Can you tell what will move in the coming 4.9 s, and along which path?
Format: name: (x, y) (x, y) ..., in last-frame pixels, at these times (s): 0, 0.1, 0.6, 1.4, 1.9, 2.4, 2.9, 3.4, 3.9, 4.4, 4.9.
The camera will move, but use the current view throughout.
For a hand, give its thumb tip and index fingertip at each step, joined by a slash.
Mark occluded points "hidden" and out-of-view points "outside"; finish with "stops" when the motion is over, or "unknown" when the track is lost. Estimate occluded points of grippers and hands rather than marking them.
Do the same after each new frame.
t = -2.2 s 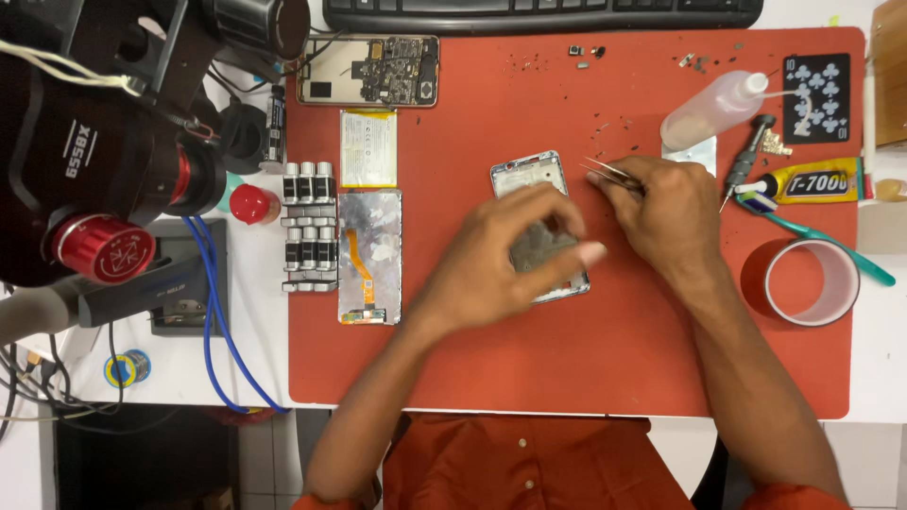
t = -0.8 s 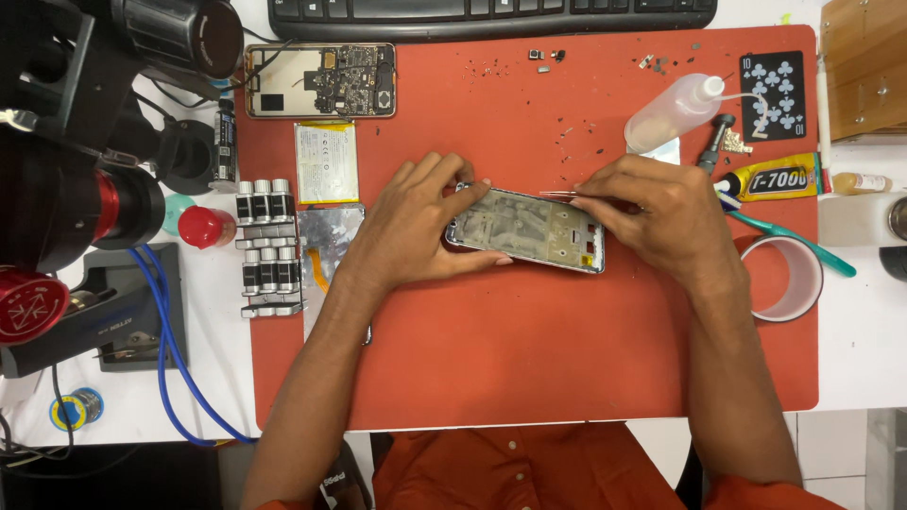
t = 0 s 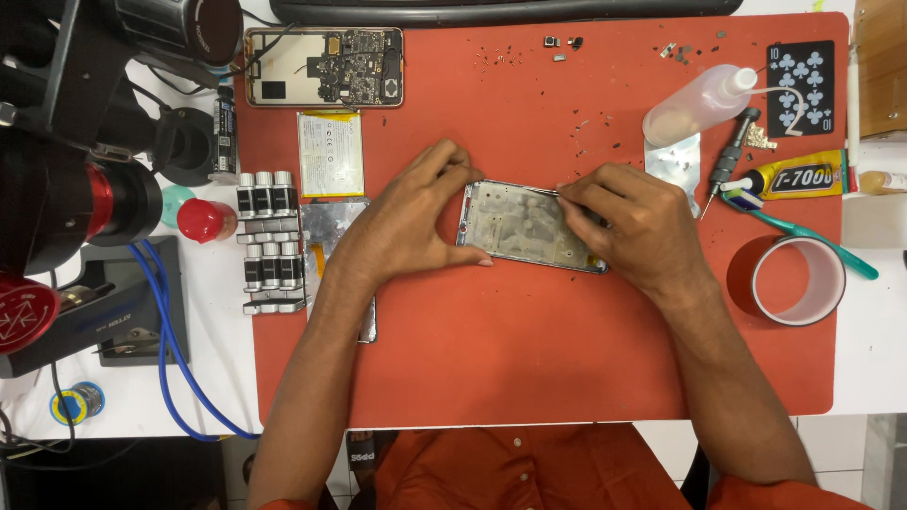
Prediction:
metal tweezers: (584, 203) (582, 202) (550, 193) (550, 194) (564, 196) (558, 196) (564, 194) (568, 189) (549, 191) (544, 192) (540, 192)
right hand: (562, 196)/(569, 200) (559, 196)/(567, 202) (553, 190)/(550, 199) (550, 191)/(547, 202) (553, 190)/(544, 204) (559, 192)/(555, 193) (569, 194)/(568, 193) (575, 195)/(581, 189) (556, 190)/(553, 192) (552, 194)/(550, 203) (543, 189)/(542, 199)

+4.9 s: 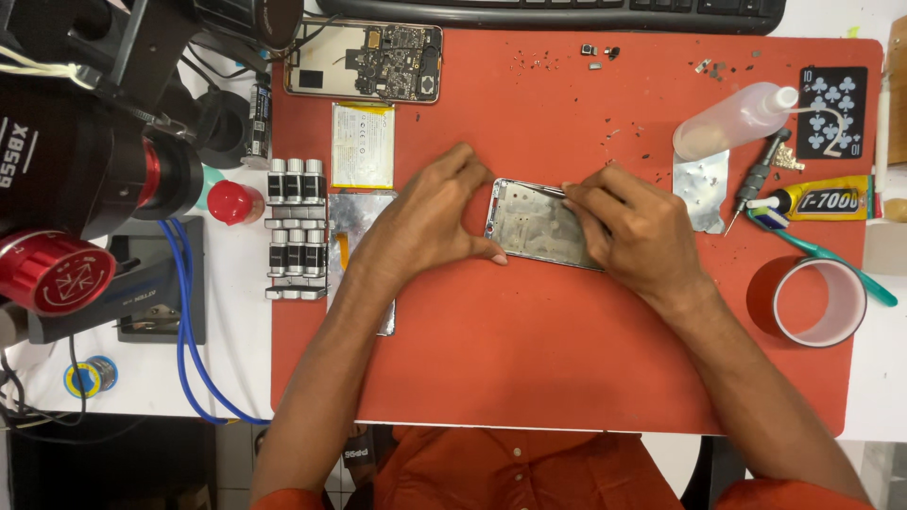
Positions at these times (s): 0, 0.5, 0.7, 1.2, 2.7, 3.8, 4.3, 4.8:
silver phone midframe: (558, 227) (559, 225) (558, 225) (560, 226) (507, 187) (515, 193) (482, 168) (479, 165)
metal tweezers: (570, 195) (581, 196) (581, 193) (579, 192) (640, 194) (659, 178) (639, 187) (623, 203)
left hand: (491, 263)/(495, 182) (489, 260)/(493, 190) (493, 265)/(497, 181) (495, 264)/(506, 183) (529, 203)/(477, 131) (530, 215)/(502, 135) (508, 181)/(462, 130) (505, 178)/(452, 121)
right hand: (573, 193)/(571, 203) (572, 190)/(565, 201) (568, 189)/(569, 198) (578, 188)/(572, 193) (617, 193)/(622, 185) (636, 178)/(629, 195) (631, 176)/(626, 166) (597, 201)/(568, 172)

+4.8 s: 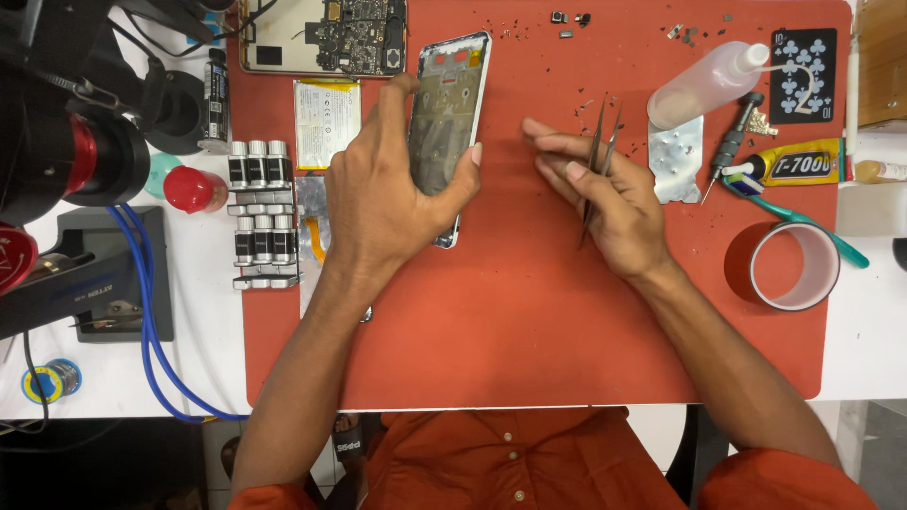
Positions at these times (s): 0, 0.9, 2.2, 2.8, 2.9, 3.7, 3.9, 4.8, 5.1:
silver phone midframe: (446, 137) (459, 153) (512, 249) stops
metal tweezers: (597, 173) (604, 170) (545, 180) (548, 179) (546, 178) (549, 178) (545, 177) (565, 182) (557, 181)
left hand: (474, 150)/(416, 91) (491, 166)/(430, 97) (510, 252)/(476, 194) stops
right hand: (570, 172)/(540, 143) (586, 142)/(558, 128) (548, 177)/(546, 190) (546, 175)/(547, 189) (546, 175)/(547, 189) (553, 171)/(548, 185) (550, 170)/(546, 186) (554, 174)/(544, 183) (553, 179)/(553, 183)

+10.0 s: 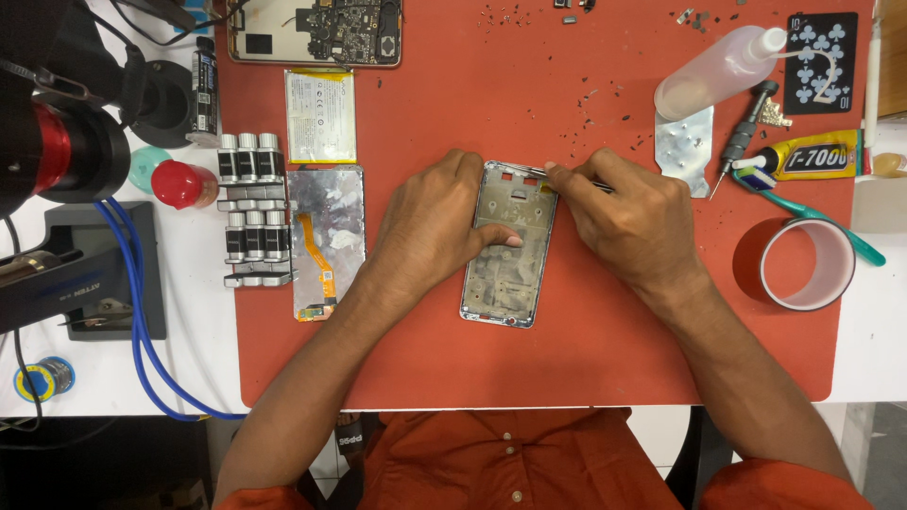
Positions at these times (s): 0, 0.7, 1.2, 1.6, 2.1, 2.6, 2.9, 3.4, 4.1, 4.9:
left hand: (510, 246)/(476, 186) (508, 247)/(475, 185) (509, 246)/(475, 186) (509, 244)/(475, 184) (509, 246)/(476, 185) (510, 242)/(476, 187) (510, 246)/(481, 170) stops
right hand: (561, 166)/(558, 183) (556, 165)/(555, 176) (561, 169)/(558, 183) (571, 170)/(554, 184) (568, 169)/(564, 186) (571, 165)/(563, 175) (568, 166)/(578, 167) (565, 167)/(576, 168) (575, 160)/(578, 167) (565, 170)/(584, 163)

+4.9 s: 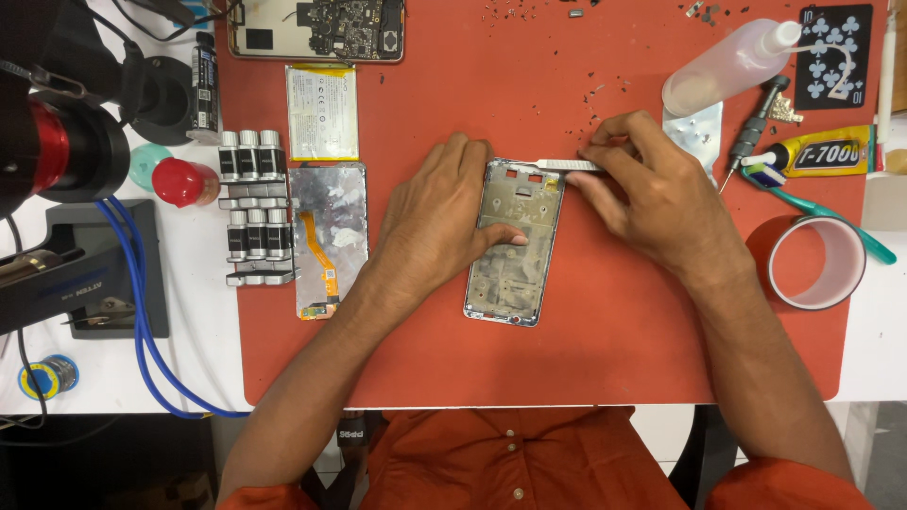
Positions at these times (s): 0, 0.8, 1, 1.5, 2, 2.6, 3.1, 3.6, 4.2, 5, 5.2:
metal tweezers: (581, 166) (576, 164) (576, 161) (579, 177) (575, 183) (571, 191) (573, 198) (571, 199) (568, 200) (614, 229) (624, 202)
left hand: (512, 243)/(487, 163) (514, 243)/(488, 163) (515, 243)/(488, 165) (520, 190)/(523, 173) (530, 209)/(532, 209) (534, 199)/(520, 207) (549, 205)/(556, 191) (544, 208)/(565, 195) (537, 198)/(556, 185) (540, 189)/(570, 177) (516, 171)/(522, 167)
right hand: (569, 167)/(589, 161) (578, 158)/(589, 162) (574, 160)/(587, 159) (555, 179)/(553, 162) (557, 196)/(571, 205) (559, 185)/(574, 184) (564, 202)/(560, 185) (567, 201)/(584, 212) (556, 205)/(579, 208) (598, 174)/(584, 180) (591, 171)/(589, 173)

